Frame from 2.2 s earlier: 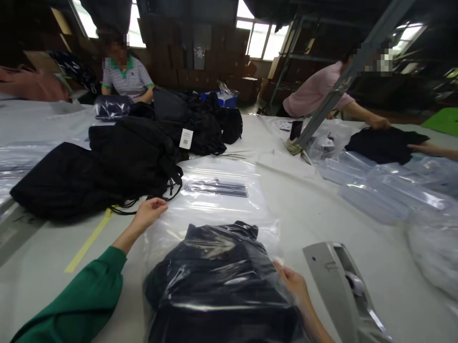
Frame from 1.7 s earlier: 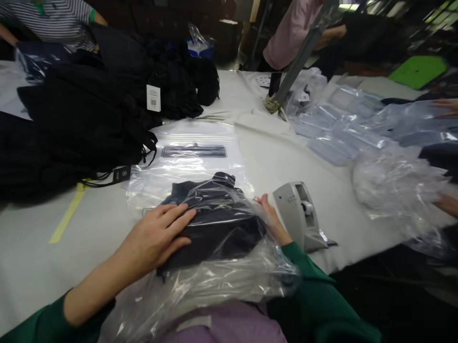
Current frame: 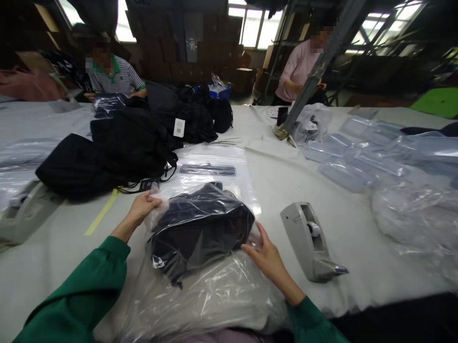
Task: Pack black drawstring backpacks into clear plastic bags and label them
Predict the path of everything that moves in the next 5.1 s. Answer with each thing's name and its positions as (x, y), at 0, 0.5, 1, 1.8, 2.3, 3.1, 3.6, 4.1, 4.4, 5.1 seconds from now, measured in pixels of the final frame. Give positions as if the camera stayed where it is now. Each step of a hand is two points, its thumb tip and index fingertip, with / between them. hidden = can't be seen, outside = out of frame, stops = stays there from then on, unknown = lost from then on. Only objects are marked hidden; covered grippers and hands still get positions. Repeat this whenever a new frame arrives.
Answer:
black backpack in clear plastic bag: (203, 238) (203, 243) (205, 239) (203, 248) (199, 235) (204, 241) (206, 247) (207, 241) (208, 238) (206, 236)
left hand: (163, 196)/(156, 190) (163, 255)/(149, 230) (159, 276)/(144, 247) (121, 310)/(105, 284) (159, 246)/(147, 217) outside/(121, 335) (154, 276)/(123, 243) (160, 250)/(144, 222) (124, 325)/(127, 306) (172, 291)/(189, 274)
right hand: (246, 244)/(254, 224) (264, 279)/(264, 278) unknown

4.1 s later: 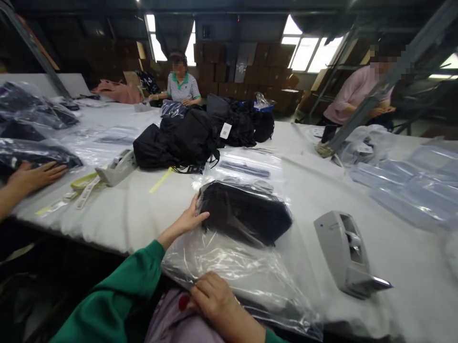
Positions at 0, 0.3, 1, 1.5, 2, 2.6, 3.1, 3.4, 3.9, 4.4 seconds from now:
black backpack in clear plastic bag: (243, 219) (243, 219) (241, 217) (241, 215) (239, 219) (242, 213) stops
left hand: (208, 212)/(196, 192) (176, 255)/(174, 249) (210, 247)/(223, 242) (203, 247)/(213, 239) (245, 259)/(267, 257) (209, 286)/(236, 236) (197, 201)/(192, 209) (205, 192)/(204, 195) (204, 185)/(201, 179) (247, 200)/(244, 191)
right hand: (187, 305)/(195, 304) (215, 296)/(214, 270) (239, 248)/(230, 243) (249, 234)/(236, 234) (273, 309)/(257, 295) (275, 235)/(275, 241) (294, 225)/(294, 234) (298, 213)/(298, 224) (295, 214)/(293, 213) (295, 221)/(296, 222)

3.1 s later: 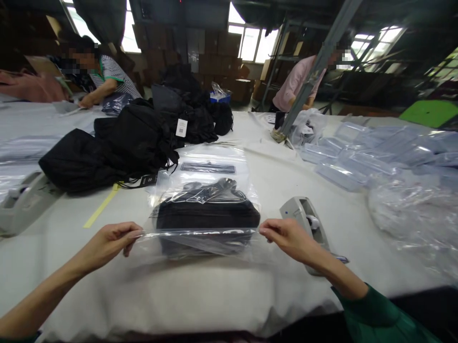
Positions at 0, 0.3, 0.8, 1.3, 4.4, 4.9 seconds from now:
piece of clear tape: hidden hidden hidden hidden (343, 280) (260, 249)
left hand: (141, 231)/(138, 241) (153, 214)/(154, 216) (151, 204)/(147, 196) (208, 210)/(203, 200) (204, 212)/(198, 203) (205, 210)/(199, 204)
right hand: (260, 228)/(261, 236) (262, 214)/(264, 223) (260, 212)/(258, 209) (261, 219)/(262, 218) (348, 286)/(344, 295) (265, 252)/(265, 254)

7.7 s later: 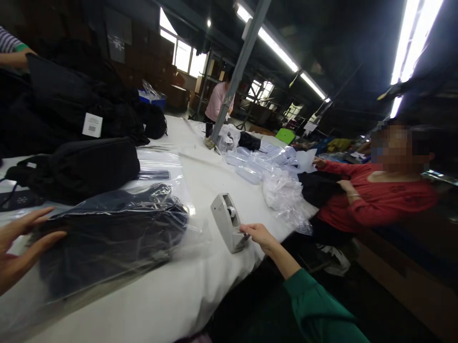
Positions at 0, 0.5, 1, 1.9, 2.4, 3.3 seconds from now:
black backpack in clear plastic bag: hidden hidden (126, 234) (112, 243) (115, 239) (109, 233)
piece of clear tape: hidden (250, 244) (251, 247) (71, 213) hidden hidden
right hand: (240, 226)/(241, 234) (253, 244)/(251, 247) (254, 255)/(254, 260) (72, 220)/(91, 216) (78, 218)/(87, 216) (93, 195)/(98, 191)

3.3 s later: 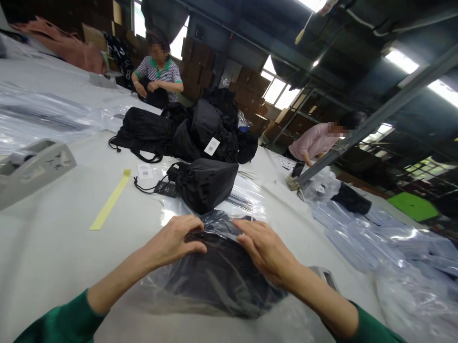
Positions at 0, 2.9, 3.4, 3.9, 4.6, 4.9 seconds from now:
black backpack in clear plastic bag: (223, 272) (206, 282) stops
yellow label backing strip: (110, 201) (110, 201) (135, 170) (166, 177) (244, 272) (248, 272)
left hand: (208, 252)/(205, 231) (127, 187)/(125, 190) (146, 173)/(140, 171) (171, 163)/(171, 170) (272, 270)/(264, 229) (264, 253)/(257, 254)

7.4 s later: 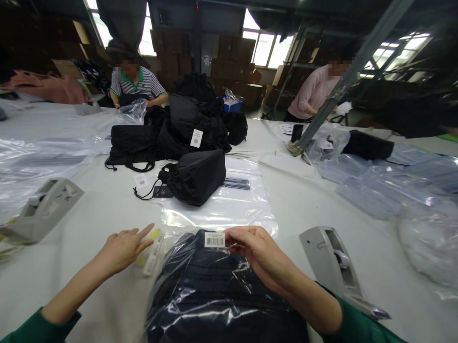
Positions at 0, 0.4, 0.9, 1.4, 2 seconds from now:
black backpack in clear plastic bag: (223, 295) (223, 295) (223, 295) (223, 295) (229, 268)
yellow label backing strip: (149, 252) (149, 242) stops
white barcode sticker: (215, 240) (215, 223) (218, 224) (232, 227) (244, 232)
left hand: (152, 234)/(153, 227) (220, 247)/(220, 239) (225, 240)/(224, 234) (212, 239)/(216, 235) (218, 253)/(230, 244)
right hand: (227, 230)/(226, 245) (231, 226)/(224, 223) (235, 226)/(226, 225) (243, 225)/(239, 230) (251, 229)/(250, 237)

